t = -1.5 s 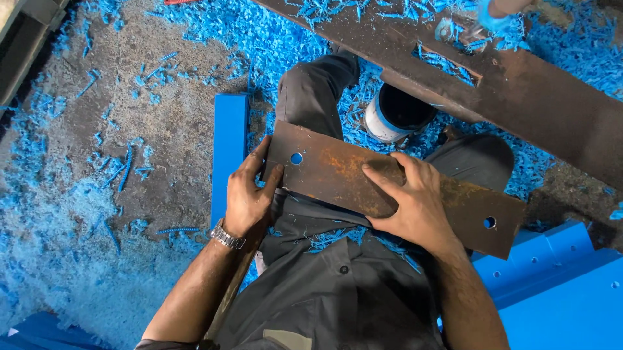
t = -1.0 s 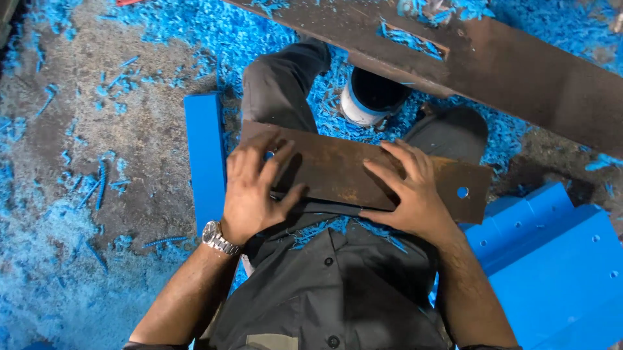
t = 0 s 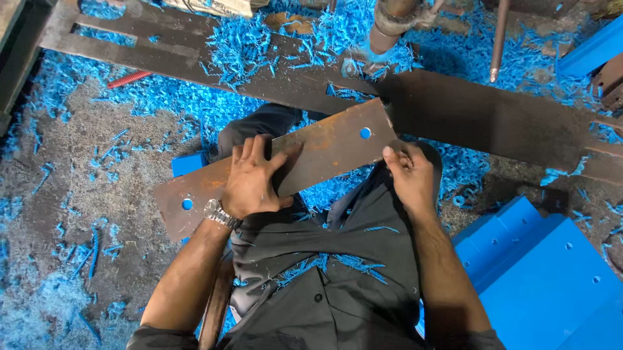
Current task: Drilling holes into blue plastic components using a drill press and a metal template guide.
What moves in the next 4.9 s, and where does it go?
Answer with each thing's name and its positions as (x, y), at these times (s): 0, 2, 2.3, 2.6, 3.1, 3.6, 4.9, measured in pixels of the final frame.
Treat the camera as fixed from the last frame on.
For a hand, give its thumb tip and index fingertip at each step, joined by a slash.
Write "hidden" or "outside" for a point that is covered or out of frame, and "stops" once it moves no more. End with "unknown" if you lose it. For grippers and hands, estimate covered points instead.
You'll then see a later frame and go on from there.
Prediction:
rusty metal template with blue plastic block: (277, 169) (286, 120) stops
drill press feed handle with metal spokes: (499, 37) hidden (486, 22) (547, 27) (492, 51) (483, 45) (483, 49)
left hand: (288, 203)/(299, 146) (335, 130)/(330, 71) (335, 133)/(330, 73) (342, 128)/(330, 72) (345, 126)/(337, 70) stops

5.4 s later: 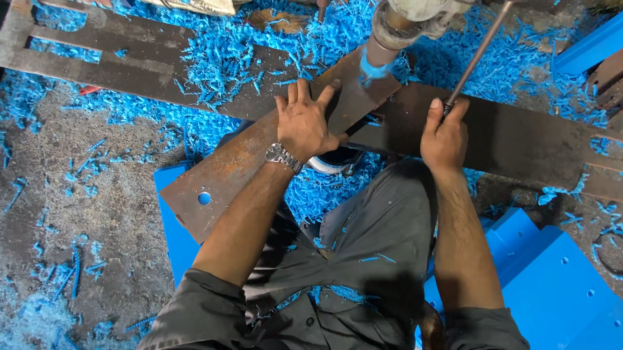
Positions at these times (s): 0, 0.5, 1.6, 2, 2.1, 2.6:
drill press feed handle with metal spokes: (480, 54) (477, 49) (479, 32) (478, 26) (479, 23) (480, 15)
right hand: (435, 101)/(450, 99) (434, 91)/(453, 92) (436, 58)/(458, 59) (439, 46)/(469, 40) (446, 46)/(475, 34) (440, 31)/(451, 21)

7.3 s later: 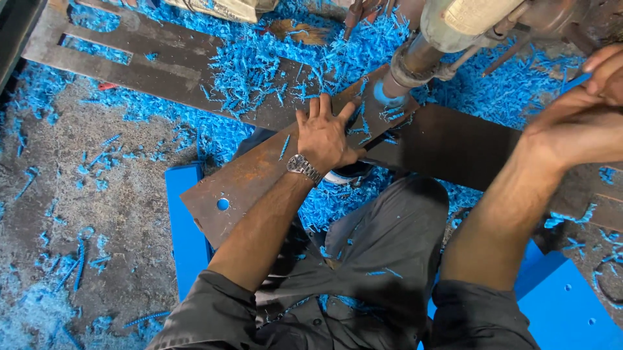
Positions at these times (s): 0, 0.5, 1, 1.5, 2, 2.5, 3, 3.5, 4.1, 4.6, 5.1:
rusty metal template with blue plastic block: (299, 151) (306, 150) (300, 157) (300, 167) (284, 231) (293, 237) (289, 238) (289, 236) (287, 244) (275, 279) (261, 259)
drill press feed handle with metal spokes: (574, 41) (544, 24) (534, 51) (526, 125) (503, 139) stops
left hand: (363, 155)/(356, 98) (368, 156)/(359, 98) (363, 160)/(354, 102) (360, 173)/(354, 117) (333, 265)/(351, 213) (324, 285)/(352, 237) (314, 289)/(342, 243) (315, 290)/(341, 240) (306, 290)/(330, 242) (291, 331)/(335, 296) (297, 317)/(345, 283)
right hand: outside/(606, 102) outside/(595, 48) outside (514, 134)/(478, 157) (411, 205)/(393, 200) (400, 220)/(382, 214) (386, 260)/(371, 255) (387, 291)/(370, 285) (384, 285)/(363, 277) (427, 298)/(422, 297) (316, 236)/(310, 225)

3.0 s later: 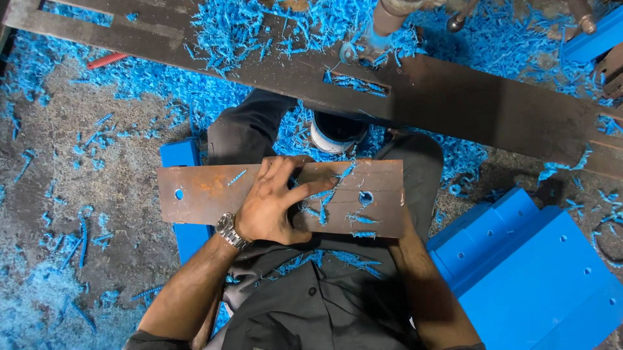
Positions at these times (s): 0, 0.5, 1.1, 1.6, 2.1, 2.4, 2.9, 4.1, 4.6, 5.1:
rusty metal template with blue plastic block: (282, 196) (282, 194) (279, 197) (267, 228) (254, 212) (261, 212) (218, 120) (311, 180) (274, 151) (264, 146)
left hand: (305, 236)/(330, 186) (306, 236)/(328, 183) (297, 236)/(317, 183) (285, 277)/(325, 240) (291, 266)/(336, 231) (277, 267)/(283, 237) (248, 199)/(213, 172) (298, 170)/(279, 163) (323, 160)/(313, 116) (325, 153)/(320, 104)
right hand: (381, 220)/(366, 216) (382, 249)/(366, 245) (376, 236)/(357, 233) (419, 248)/(414, 248) (308, 190)/(303, 183) (263, 205)/(282, 188) (295, 173)/(311, 139) (332, 193)/(329, 180) (315, 154)/(305, 150) (304, 157)/(295, 153)

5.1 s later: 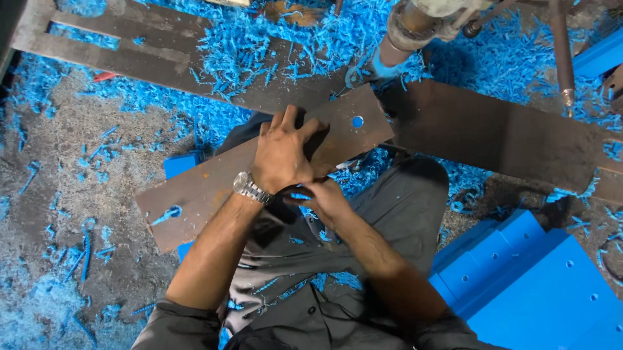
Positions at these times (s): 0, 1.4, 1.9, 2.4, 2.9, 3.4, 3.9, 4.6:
rusty metal template with blue plastic block: (267, 165) (284, 151) (300, 133) (301, 124) (295, 133) stops
drill press feed handle with metal spokes: (494, 13) hidden hidden hidden (605, 56) (540, 74) (524, 66) (520, 66)
left hand: (328, 175)/(324, 126) (341, 160)/(341, 100) (358, 138)/(352, 77) (358, 128)/(350, 66) (355, 136)/(344, 77) stops

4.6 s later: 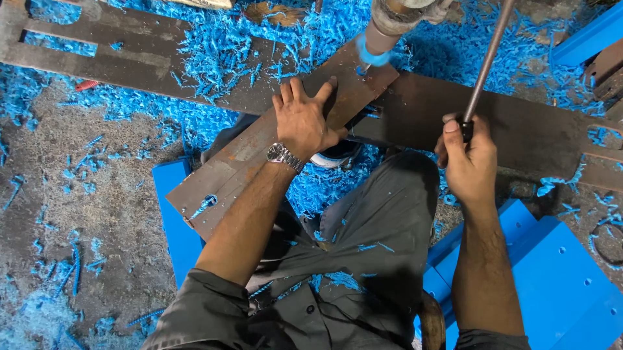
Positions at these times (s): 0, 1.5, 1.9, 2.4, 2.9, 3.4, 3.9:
drill press feed handle with metal spokes: (491, 58) (484, 50) (486, 50) (485, 40) (486, 37) (485, 26) (486, 17)
right hand: (449, 123)/(446, 123) (438, 101)/(449, 103) (440, 96)/(455, 95) (438, 83)/(459, 78) (440, 73)/(461, 70) (442, 48)/(465, 49) (449, 39)/(484, 27)

